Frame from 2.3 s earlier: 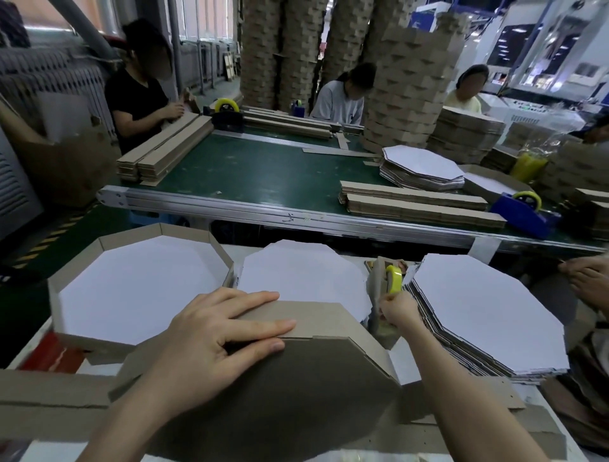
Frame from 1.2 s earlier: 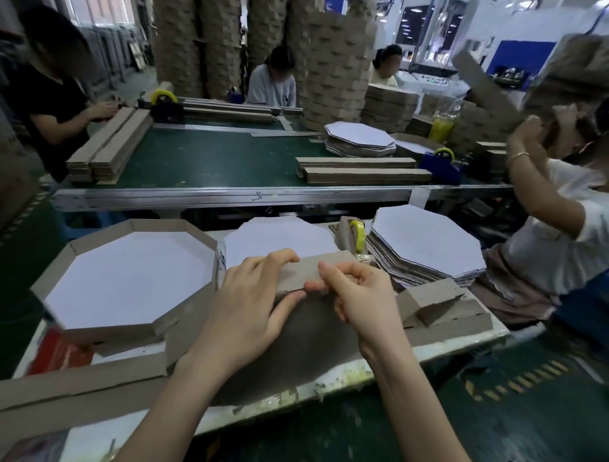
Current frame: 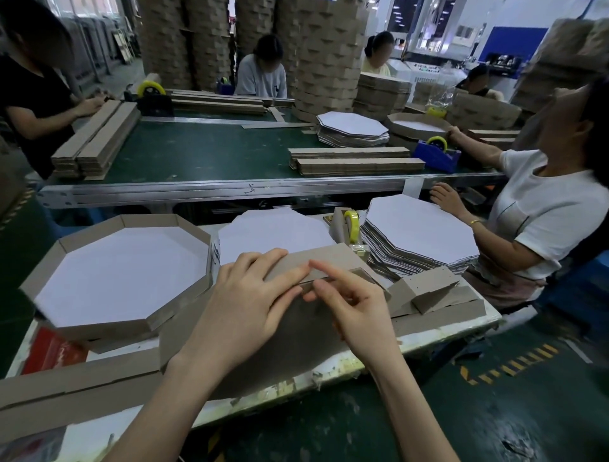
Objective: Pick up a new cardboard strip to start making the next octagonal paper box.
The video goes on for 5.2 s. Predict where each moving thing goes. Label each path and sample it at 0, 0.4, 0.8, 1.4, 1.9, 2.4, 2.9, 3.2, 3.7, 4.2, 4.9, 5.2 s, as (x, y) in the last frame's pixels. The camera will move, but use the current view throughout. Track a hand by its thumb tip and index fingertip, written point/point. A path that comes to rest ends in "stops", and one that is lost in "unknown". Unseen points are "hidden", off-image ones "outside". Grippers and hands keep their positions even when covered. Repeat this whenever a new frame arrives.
octagonal cardboard box with side strip: (276, 326) (275, 322) (276, 317) (252, 320) (250, 321) (251, 325) (274, 309) (297, 294) (323, 285) (334, 267) (311, 269) (307, 267)
left hand: (293, 288)/(302, 271) (292, 287)/(300, 269) (310, 286)/(305, 269) (322, 285)/(292, 223) (242, 314)/(230, 258) (260, 294)/(271, 274) (297, 268)/(304, 254) (320, 243)/(323, 238) (342, 250)/(340, 252) (331, 240)/(330, 228) (308, 242)/(308, 234) (309, 236)/(310, 228)
right hand: (318, 282)/(312, 258) (313, 290)/(317, 250) (346, 268)/(353, 233) (318, 245)/(306, 242) (280, 254)/(296, 272) (286, 263)/(287, 274) (367, 248)/(362, 247) (361, 257)/(365, 255) (350, 253)/(354, 252) (354, 253)/(354, 251) (354, 250)/(352, 249) (362, 243)/(359, 242)

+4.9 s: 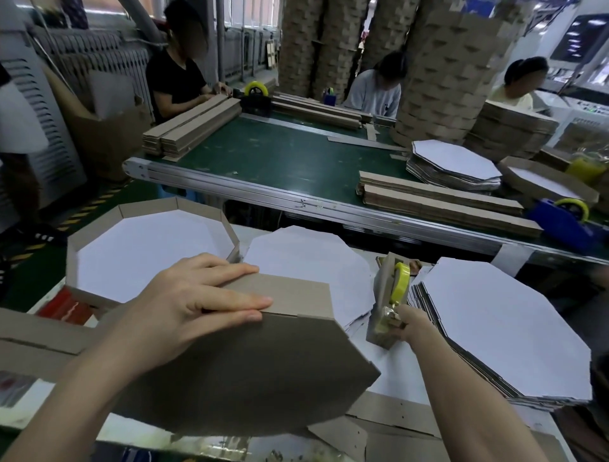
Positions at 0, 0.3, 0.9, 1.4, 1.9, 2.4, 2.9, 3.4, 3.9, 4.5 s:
octagonal cardboard box with side strip: (243, 354) (240, 347) (239, 347) (228, 351) (210, 358) (165, 372) (148, 400) (155, 398) (157, 396) (177, 383)
piece of clear tape: hidden hidden hidden hidden (349, 241) (241, 295) (220, 363) (220, 369) (237, 352) hidden
left hand: (251, 314)/(271, 297) (259, 305)/(280, 290) (260, 300)/(281, 285) (249, 304)/(269, 290) (229, 324)/(257, 304) (211, 328)/(220, 258) (180, 356)/(227, 326) (186, 357)/(227, 325) (180, 356)/(234, 337) (209, 382)/(233, 311)
right hand: (389, 315)/(387, 312) (402, 310)/(397, 308) (397, 330)/(395, 331) (405, 355)/(404, 359) (351, 245)/(351, 243) (243, 275)/(264, 265) (227, 340)/(240, 356) (223, 361)/(247, 369) (223, 363)/(245, 315) (318, 334)/(325, 301)

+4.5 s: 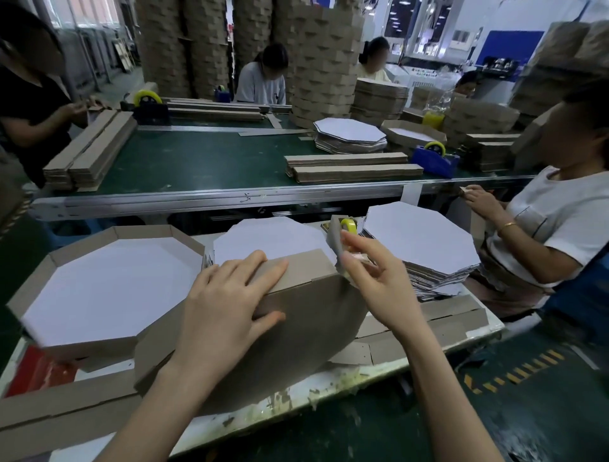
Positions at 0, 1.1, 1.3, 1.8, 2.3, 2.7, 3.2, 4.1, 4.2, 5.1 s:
octagonal cardboard box with side strip: (257, 333) (243, 331) (237, 339) (241, 345) (242, 343) (257, 335) (283, 297) (296, 285) (298, 283) (277, 298)
left hand: (279, 323)/(277, 268) (225, 341)/(194, 273) (243, 337)/(209, 256) (254, 321)/(254, 290) (252, 320)/(261, 295) (287, 300)/(291, 287) (313, 249)/(316, 246) (324, 238)/(322, 236) (324, 237)/(323, 235) (290, 259)/(290, 252)
right hand: (343, 256)/(338, 236) (269, 271)/(272, 274) (264, 280)/(264, 280) (281, 278)/(283, 288) (282, 278)/(284, 290) (299, 264)/(315, 288) (353, 258)/(356, 259) (364, 269)/(360, 273) (361, 272)/(359, 274) (324, 240)/(327, 225)

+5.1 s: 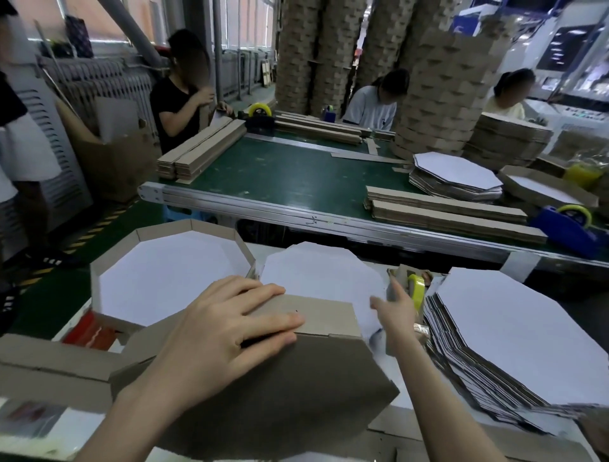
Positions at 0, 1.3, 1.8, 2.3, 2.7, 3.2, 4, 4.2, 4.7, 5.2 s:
octagonal cardboard box with side strip: (257, 379) (172, 419) (173, 428) (206, 412) (197, 420) (201, 421) (204, 417) (203, 423) (206, 419) (274, 405)
left hand: (290, 335)/(300, 321) (217, 377)/(253, 353) (267, 386)/(282, 368) (231, 435)/(267, 335) (338, 421)/(350, 303) (194, 423)/(203, 299) (203, 390)/(232, 333) (202, 395)/(232, 339) (240, 385)/(271, 368) (323, 349)/(342, 336)
right hand: (374, 299)/(385, 282) (278, 411)/(253, 420) unknown

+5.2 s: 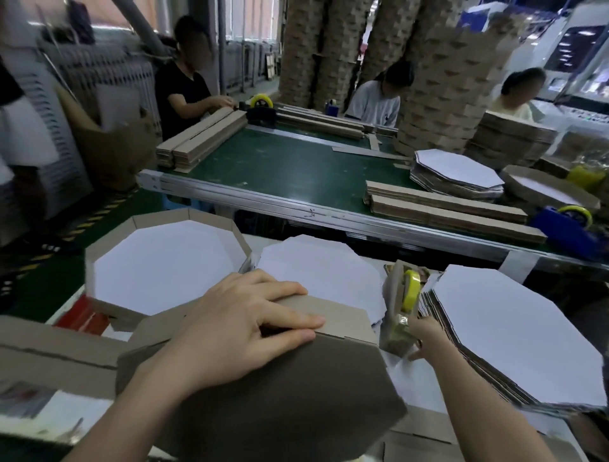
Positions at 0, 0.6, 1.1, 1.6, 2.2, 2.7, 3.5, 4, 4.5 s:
octagonal cardboard box with side strip: (265, 386) (280, 375) (281, 372) (256, 380) (189, 420) (175, 439) (186, 437) (198, 421) (186, 430)
piece of clear tape: hidden hidden hidden (369, 273) (284, 332) (257, 401) (276, 387) hidden hidden
left hand: (315, 332)/(334, 321) (316, 322)/(329, 309) (312, 320)/(326, 308) (283, 329)/(305, 317) (255, 370)/(254, 276) (224, 400)/(268, 363) (229, 400)/(274, 377) (251, 400)/(264, 358) (303, 436)/(296, 335)
right hand: (399, 326)/(409, 330) (415, 328)/(411, 323) (412, 342)/(412, 341) (371, 276)/(378, 263) (293, 322)/(302, 322) (266, 393)/(281, 394) (264, 407)/(295, 340) (343, 371)/(345, 346) (313, 389)/(322, 341)

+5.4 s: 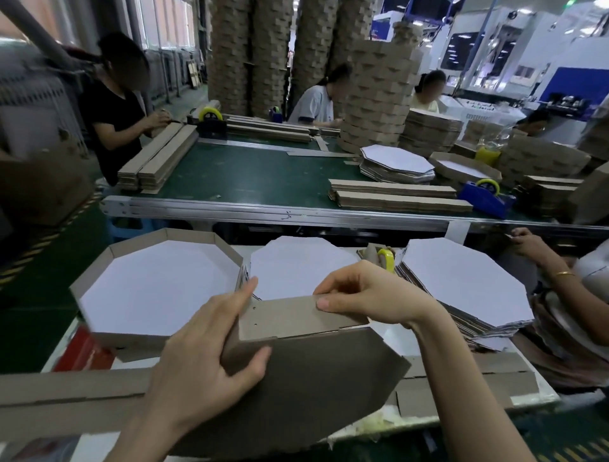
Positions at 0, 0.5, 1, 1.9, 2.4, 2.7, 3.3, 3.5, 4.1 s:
octagonal cardboard box with side strip: (284, 373) (282, 373) (279, 382) (330, 359) (340, 342) (347, 333) (362, 320) (359, 322) (365, 321)
left hand: (270, 350)/(260, 277) (282, 344)/(277, 291) (278, 348)/(286, 310) (309, 331)/(323, 310) (323, 305)/(324, 291) (325, 304)/(327, 289) (341, 299)/(347, 280) (337, 297)/(343, 279) (348, 293)/(352, 278)
right hand: (317, 301)/(314, 304) (316, 303)/(314, 303) (314, 308)/(314, 313) (390, 278)/(382, 282) (387, 277)/(379, 281) (392, 288)/(386, 289) (384, 297)/(387, 296) (381, 290)/(382, 293) (394, 305)/(390, 314)

